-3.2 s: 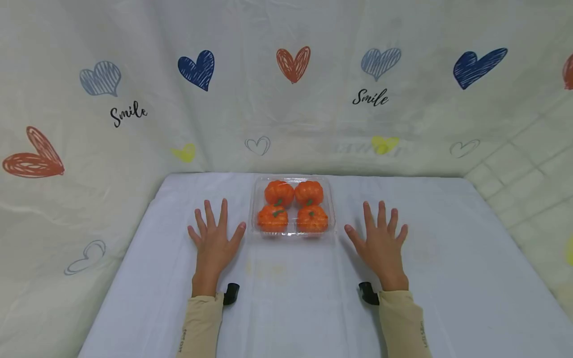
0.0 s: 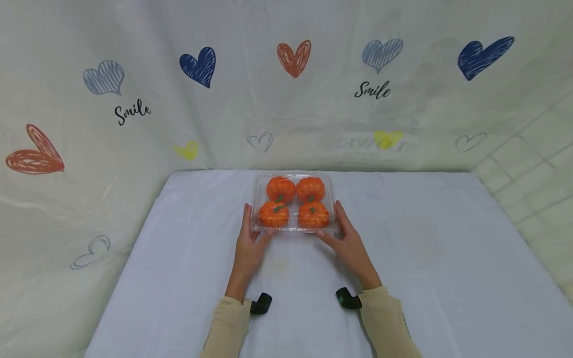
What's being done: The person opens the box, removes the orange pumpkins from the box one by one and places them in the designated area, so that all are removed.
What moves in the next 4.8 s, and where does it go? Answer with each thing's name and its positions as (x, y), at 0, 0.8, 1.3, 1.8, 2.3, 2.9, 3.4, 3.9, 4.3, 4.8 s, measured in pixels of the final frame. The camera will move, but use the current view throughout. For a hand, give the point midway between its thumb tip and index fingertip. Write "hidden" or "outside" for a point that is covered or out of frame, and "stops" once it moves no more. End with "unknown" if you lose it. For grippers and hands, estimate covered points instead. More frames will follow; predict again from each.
clear plastic clamshell box: (294, 203) (294, 203) (295, 202) (294, 203) (292, 204) (292, 214) (294, 214) (293, 215) (292, 218) (293, 221)
left hand: (267, 216) (261, 215) (266, 215) (266, 215) (261, 214) (270, 220) (272, 224) (272, 227) (272, 229) (273, 233)
right hand: (334, 216) (332, 216) (335, 215) (339, 213) (339, 214) (340, 217) (347, 180) (344, 142) (338, 157) (335, 175)

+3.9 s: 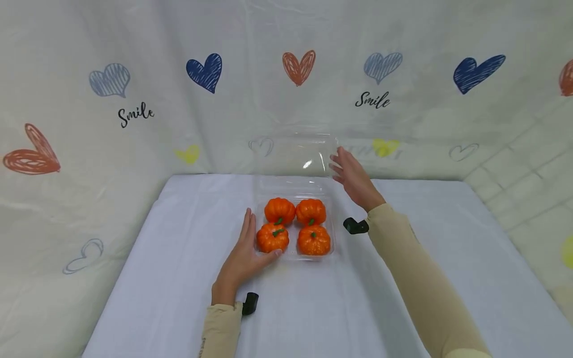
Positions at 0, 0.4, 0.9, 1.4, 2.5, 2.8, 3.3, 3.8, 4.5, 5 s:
small orange pumpkin: (311, 212) (311, 212) (311, 212) (311, 212) (312, 214) (313, 210) (322, 208) (336, 206) (356, 210) (356, 219)
right hand: (345, 149) (339, 163) (335, 180) (322, 192) (315, 210) (317, 205) (330, 199) (348, 196) (370, 202) (371, 210)

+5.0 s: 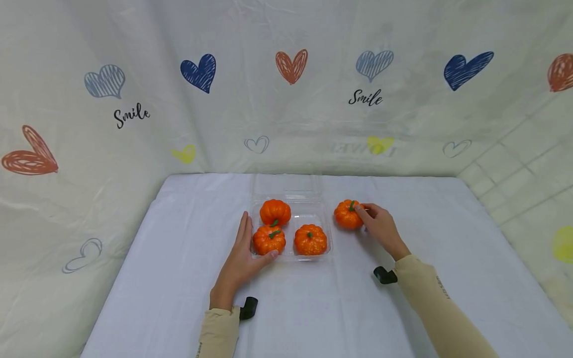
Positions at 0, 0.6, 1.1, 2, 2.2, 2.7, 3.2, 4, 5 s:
small orange pumpkin: (311, 240) (311, 240) (311, 240) (311, 240) (311, 240) (310, 240) (308, 239) (307, 232) (320, 229)
right hand: (366, 207) (367, 206) (379, 200) (336, 217) (325, 223) (314, 232) (313, 236) (311, 229) (323, 225)

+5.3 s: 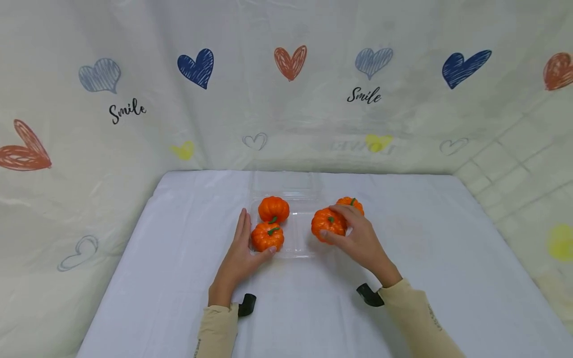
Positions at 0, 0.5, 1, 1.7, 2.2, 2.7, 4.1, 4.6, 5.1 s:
small orange pumpkin: (329, 226) (340, 228) (350, 231) (355, 239) stops
right hand: (332, 222) (345, 225) (356, 226) (361, 233) (363, 237) (363, 236) (354, 205) (317, 190) (288, 189)

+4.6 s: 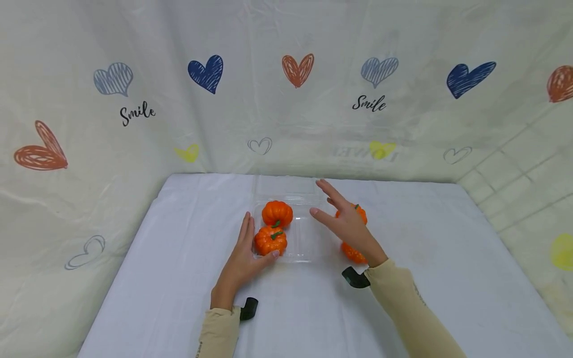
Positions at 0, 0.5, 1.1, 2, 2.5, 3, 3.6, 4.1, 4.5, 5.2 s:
small orange pumpkin: (278, 215) (278, 215) (276, 215) (277, 213) (280, 209) (287, 208) (308, 201) (333, 195) (348, 192) (382, 197)
right hand: (322, 195) (293, 193) (276, 207) (281, 210) (286, 205) (297, 200) (320, 192) (348, 186) (366, 184) (401, 188)

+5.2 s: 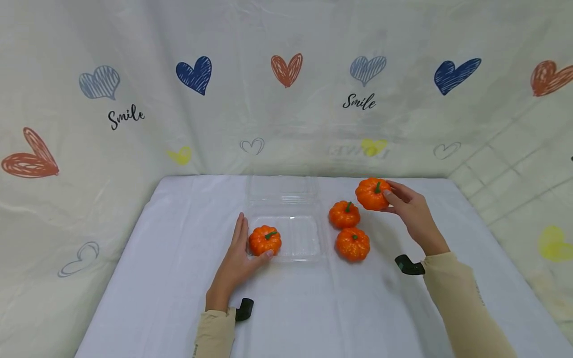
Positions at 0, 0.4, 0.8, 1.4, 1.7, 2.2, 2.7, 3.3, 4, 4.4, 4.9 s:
small orange pumpkin: (373, 194) (380, 202) (378, 211) (376, 216) stops
right hand: (392, 185) (400, 193) (397, 202) (395, 209) (396, 209) (398, 209) (399, 196) (362, 193) (323, 205) (298, 215) (281, 229)

